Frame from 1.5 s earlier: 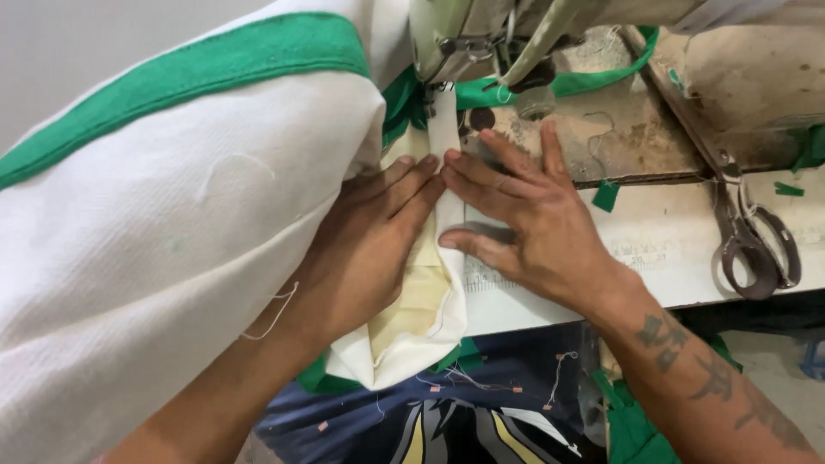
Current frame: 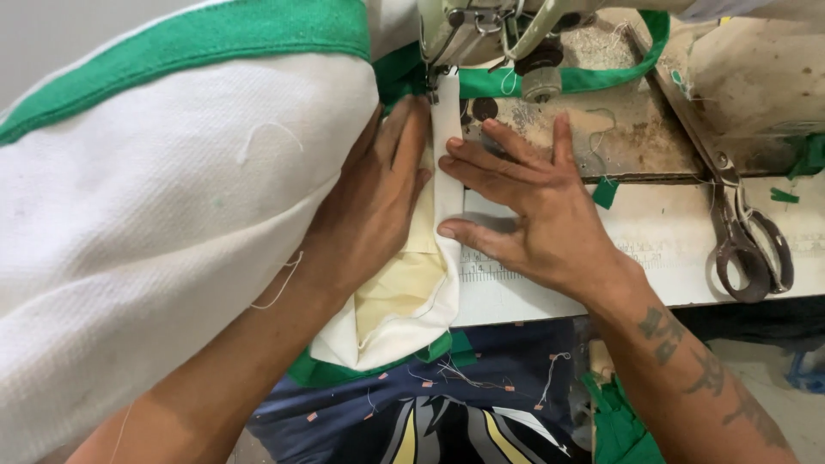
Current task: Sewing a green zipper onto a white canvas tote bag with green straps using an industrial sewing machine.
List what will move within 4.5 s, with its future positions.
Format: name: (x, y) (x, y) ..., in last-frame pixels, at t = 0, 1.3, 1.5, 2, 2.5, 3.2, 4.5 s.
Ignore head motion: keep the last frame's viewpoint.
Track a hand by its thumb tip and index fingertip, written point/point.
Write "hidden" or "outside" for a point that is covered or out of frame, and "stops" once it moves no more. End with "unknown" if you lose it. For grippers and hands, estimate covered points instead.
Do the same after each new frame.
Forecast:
white canvas tote bag with green straps: (213, 187) (232, 153) (236, 135) (247, 154) (227, 229) (228, 211) (243, 211)
left hand: (421, 164)/(428, 105) (436, 170)/(416, 85) (421, 391)/(403, 266) (442, 242)/(463, 232) (449, 265)/(426, 180) (418, 255)/(434, 232) (426, 257)/(443, 192)
right hand: (445, 235)/(444, 163) (440, 184)/(437, 122) (467, 156)/(478, 102) (477, 243)/(477, 232) (462, 241)/(491, 253) (451, 280)/(453, 254) (446, 252)/(447, 189)

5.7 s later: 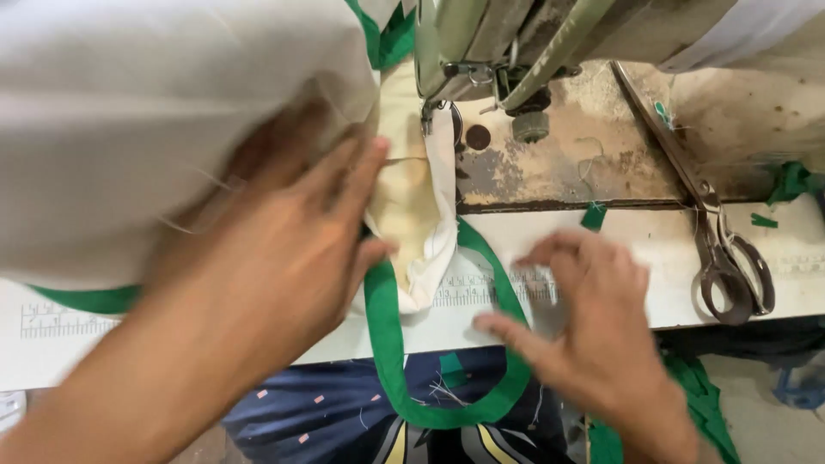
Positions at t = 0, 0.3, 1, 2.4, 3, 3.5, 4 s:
white canvas tote bag with green straps: (226, 135) (230, 133) (287, 298) (292, 298) (287, 312) (279, 303) (277, 298)
left hand: (376, 276)/(369, 182) (239, 280)/(282, 217) (232, 262)/(167, 172) (376, 275)/(436, 214) (408, 281)/(416, 181) (384, 286)/(409, 196) (436, 202)/(443, 192)
right hand: (489, 306)/(515, 256) (536, 292)/(545, 276) (439, 421)/(481, 377) (455, 369)/(454, 311) (442, 289)/(444, 193) (506, 390)/(525, 345) (436, 392)/(459, 366)

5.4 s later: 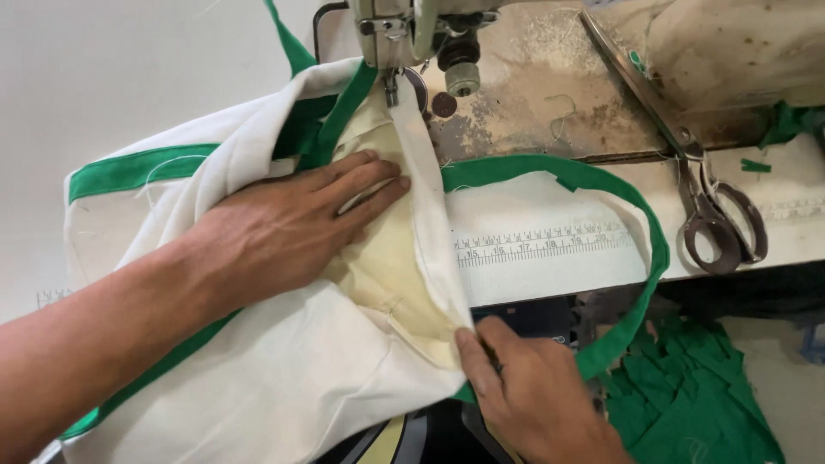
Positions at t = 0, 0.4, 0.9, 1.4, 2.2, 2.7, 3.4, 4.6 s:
white canvas tote bag with green straps: (271, 284) (269, 271) (243, 255) (240, 245) (229, 254) (263, 237) (237, 241) (255, 254)
left hand: (330, 237)/(403, 189) (339, 227)/(406, 175) (359, 257)/(414, 204) (359, 235)/(413, 186) unknown
right hand: (463, 346)/(482, 347) (455, 217)/(475, 222) (420, 248)/(440, 231) (432, 252)/(432, 250) (408, 253)/(403, 172) (400, 259)/(403, 169) (439, 297)/(462, 231) (466, 379)/(470, 375)

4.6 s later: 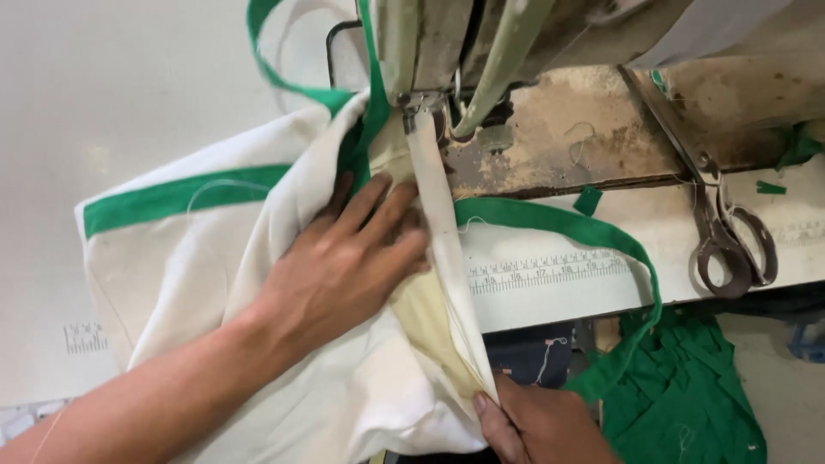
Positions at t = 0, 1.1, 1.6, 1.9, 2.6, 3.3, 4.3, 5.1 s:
white canvas tote bag with green straps: (277, 296) (269, 300) (272, 303) (274, 309) (276, 301) (270, 295) (258, 285) (251, 276)
left hand: (426, 268)/(412, 233) (381, 272)/(424, 229) (382, 270)/(425, 229) (390, 272)/(424, 226) (407, 264)/(413, 236) (391, 215)/(388, 173) (391, 253)/(410, 208) (388, 240)/(411, 179)
right hand: (482, 409)/(485, 402) (443, 353)/(461, 351) (559, 180)/(483, 178) (438, 278)/(437, 221) (470, 351)/(465, 373) (431, 282)/(430, 199) (420, 281)/(419, 175) (419, 259)/(414, 154)

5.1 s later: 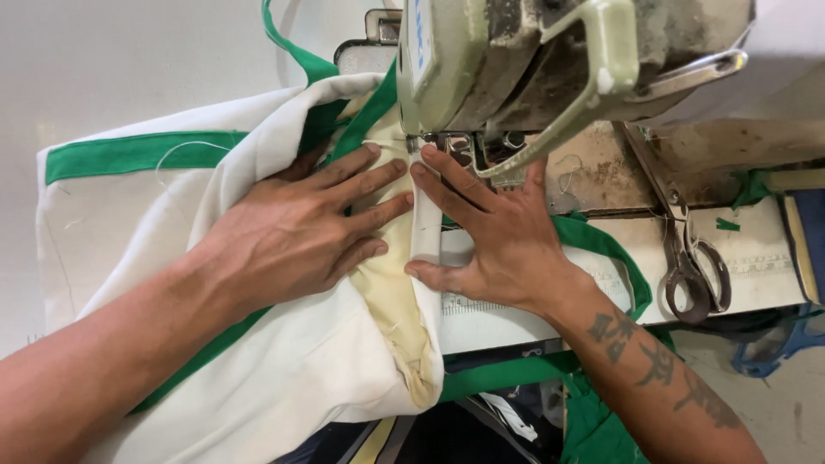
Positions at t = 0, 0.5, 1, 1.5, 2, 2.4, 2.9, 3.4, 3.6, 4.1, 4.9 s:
white canvas tote bag with green straps: (245, 277) (258, 286) (265, 295) (261, 290) (256, 305) (257, 285) (263, 281) (282, 304) (289, 383) (260, 392) (304, 427)
green zipper: hidden hidden hidden hidden hidden hidden hidden (310, 225) outside (379, 327) (437, 340)
left hand: (386, 246)/(411, 188) (412, 255)/(406, 196) (404, 264)/(416, 196) (395, 264)/(427, 204) (385, 274)/(418, 209) (377, 266)/(422, 208) (377, 253)/(422, 193) (225, 279)/(284, 247) outside (358, 427)/(279, 304) (355, 463)/(385, 384)
right hand: (412, 265)/(417, 164) (448, 354)/(467, 363) (436, 366)/(450, 360) (436, 338)/(469, 303) (414, 275)/(421, 201) (413, 271)/(423, 189) (419, 256)/(430, 177) (760, 335)/(743, 267) (513, 354)/(491, 308) (345, 341)/(331, 326) (458, 326)/(539, 293)

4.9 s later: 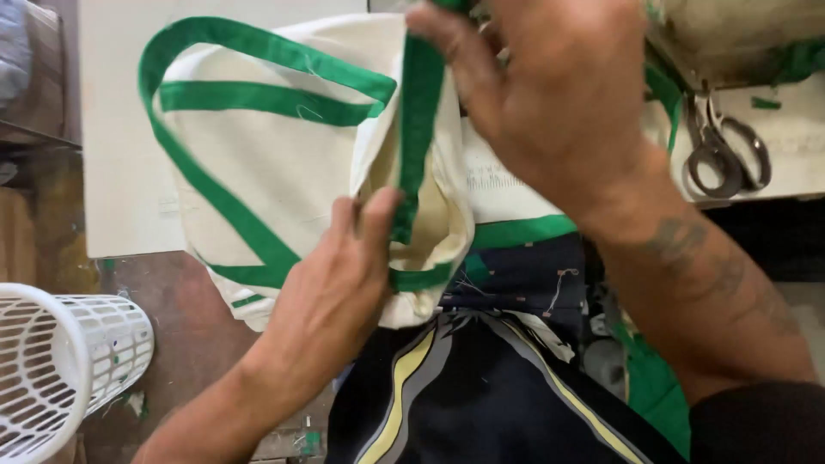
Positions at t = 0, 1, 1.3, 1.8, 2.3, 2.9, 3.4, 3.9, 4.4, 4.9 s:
white canvas tote bag with green straps: (316, 174) (316, 177) (316, 177) (316, 171) (313, 170) (313, 168) (308, 164) (319, 154) (323, 151) (309, 140)
green zipper: (418, 122) (427, 207) (430, 198) (433, 197) (433, 195) (435, 190) (441, 231) (434, 174) (429, 169) (432, 165)
left hand: (375, 271)/(391, 193) (422, 265)/(416, 230) (441, 245)/(431, 221) (436, 248)/(419, 229) (438, 245)/(417, 231) (434, 239)/(418, 225) (442, 148)/(455, 118) (406, 71)/(393, 52) (421, 92)/(415, 53) (433, 125)/(414, 61)
right hand: (403, 43)/outside (475, 247)/(463, 266) (489, 232)/(469, 254) (499, 228)/(461, 243) (454, 236)/(475, 266) (459, 241)/(462, 261) (455, 238)/(482, 268) (455, 236)/(456, 259) (455, 234)/(442, 236) (456, 107)/(476, 104)

